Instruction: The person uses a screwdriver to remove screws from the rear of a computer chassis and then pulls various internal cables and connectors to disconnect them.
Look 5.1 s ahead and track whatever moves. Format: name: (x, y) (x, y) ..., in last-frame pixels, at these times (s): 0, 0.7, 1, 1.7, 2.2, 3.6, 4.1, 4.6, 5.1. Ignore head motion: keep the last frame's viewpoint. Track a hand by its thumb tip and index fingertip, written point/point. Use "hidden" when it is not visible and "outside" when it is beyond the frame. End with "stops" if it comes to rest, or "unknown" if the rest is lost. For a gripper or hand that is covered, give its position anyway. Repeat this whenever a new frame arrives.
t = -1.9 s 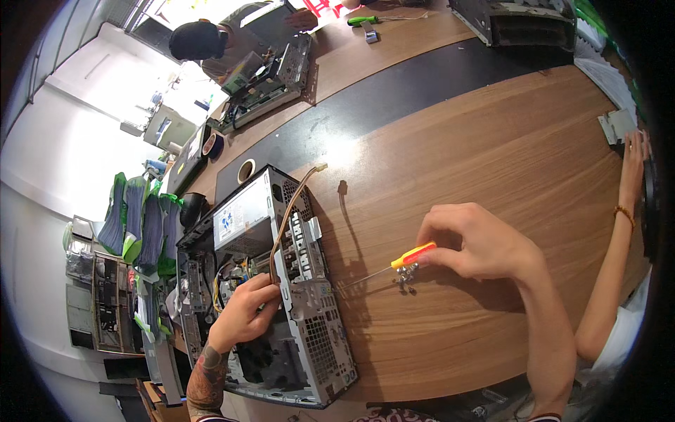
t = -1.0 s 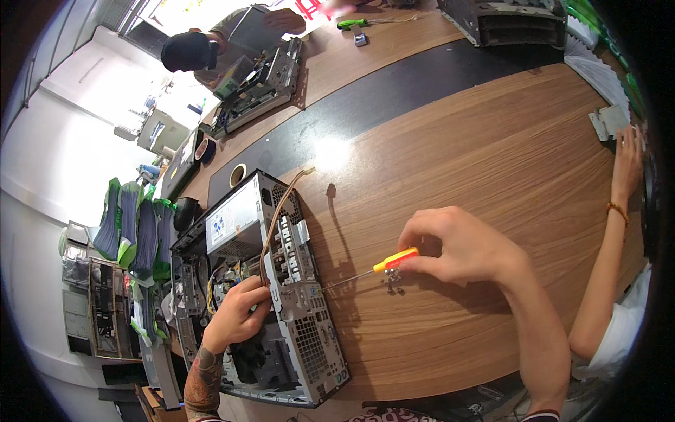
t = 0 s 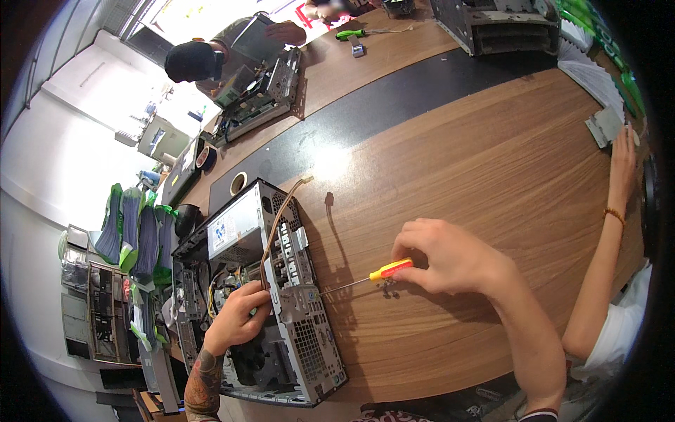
right hand: (395, 277)/(404, 262) (397, 278)/(402, 263) (392, 270)/(397, 259) (392, 267)/(402, 264) (391, 264)/(399, 263) (393, 267)/(402, 263) (387, 273)/(393, 261) stops

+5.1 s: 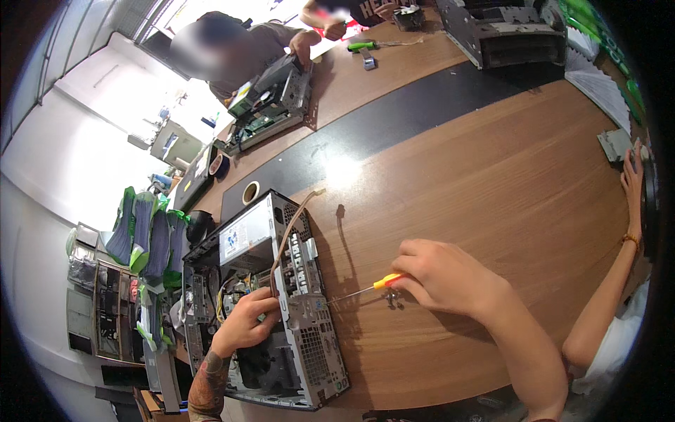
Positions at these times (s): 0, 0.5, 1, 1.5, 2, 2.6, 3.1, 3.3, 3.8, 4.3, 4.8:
left hand: (278, 315)/(282, 309) (276, 315)/(279, 311) (276, 315)/(277, 312) (274, 318)/(279, 313) (267, 318)/(283, 301) (264, 322)/(274, 305) stops

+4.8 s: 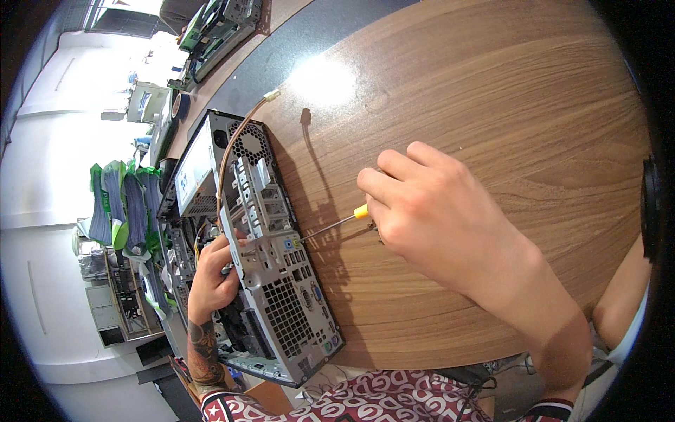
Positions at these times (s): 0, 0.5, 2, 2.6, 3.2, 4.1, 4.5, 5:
left hand: (238, 271)/(246, 248) (239, 272)/(247, 247) (242, 266)/(256, 245) (242, 266)/(254, 246) (243, 266)/(253, 245) (241, 270)/(249, 244) (244, 266)/(255, 243) (257, 261)/(262, 248)
right hand: (392, 216)/(398, 217) (392, 211)/(398, 210) (408, 206)/(405, 200) (407, 207)/(404, 201) (391, 222)/(393, 209) (382, 213)/(387, 216) (386, 217)/(390, 217) (392, 223)/(398, 216)

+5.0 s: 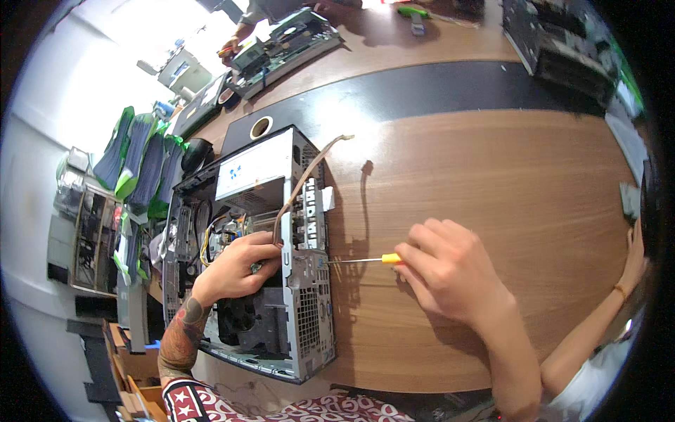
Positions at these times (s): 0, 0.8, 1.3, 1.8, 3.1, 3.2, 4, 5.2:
yellow and red screwdriver: (388, 258) (414, 244) (418, 246) (423, 246) (410, 250) (408, 249) (404, 251) (400, 250)
left hand: (277, 267)/(285, 258) (297, 272)/(317, 260) (301, 276)/(318, 254) (303, 277)/(316, 253) (293, 275)/(314, 257) (292, 271)/(317, 256) (276, 271)/(287, 261) (269, 270)/(283, 262)
right hand: (411, 268)/(418, 264) (427, 255)/(420, 238) (425, 251)/(418, 234) (430, 255)/(425, 239) (418, 257)/(417, 243) (417, 255)/(416, 240) (415, 257)/(417, 245) (409, 256)/(418, 248)

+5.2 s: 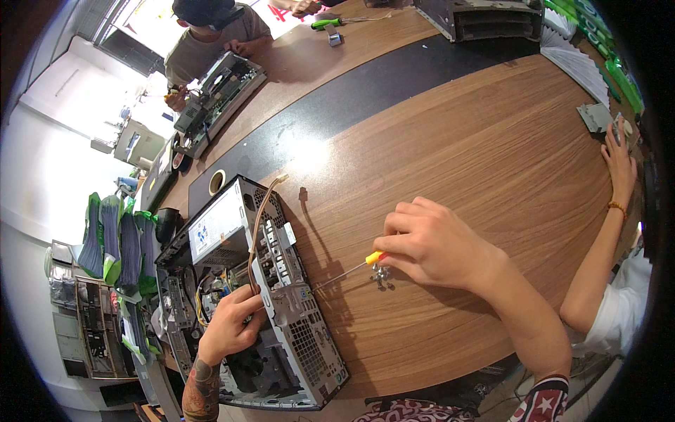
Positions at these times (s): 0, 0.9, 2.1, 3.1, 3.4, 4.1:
left hand: (260, 315)/(270, 304) (262, 314)/(272, 302) (267, 315)/(273, 303) (263, 316)/(274, 301) (258, 317)/(273, 299) (249, 323)/(263, 302)
right hand: (381, 263)/(389, 252) (378, 270)/(381, 257) (375, 273)/(385, 267) (372, 265)/(381, 257) (383, 253)/(388, 247) (377, 259)/(387, 254)

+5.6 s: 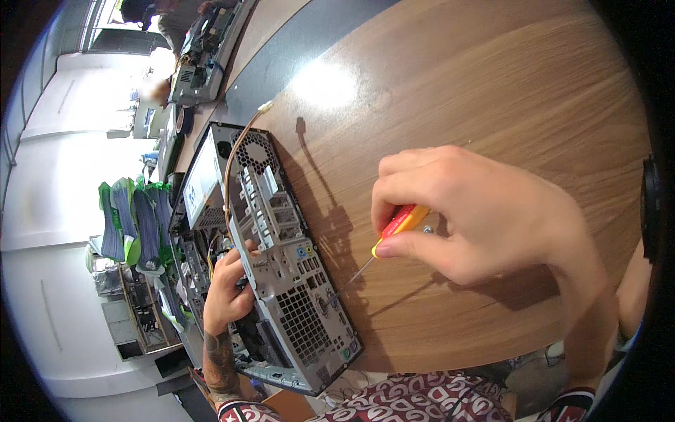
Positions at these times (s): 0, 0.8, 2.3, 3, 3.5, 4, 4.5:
yellow and red screwdriver: (381, 246) (385, 270) (379, 236) (386, 299) (386, 263) (393, 258) (409, 255)
left hand: (256, 286)/(260, 261) (254, 287)/(261, 260) (276, 272)/(282, 256) (276, 271)/(280, 257) (271, 272)/(277, 257) (277, 268)/(283, 252) (281, 262)/(294, 242)
right hand: (390, 249)/(403, 231) (385, 289)/(398, 273) (388, 230)/(407, 219) (382, 298)/(392, 278) (378, 245)/(397, 233) (388, 251)/(402, 237) (409, 242)/(415, 238)

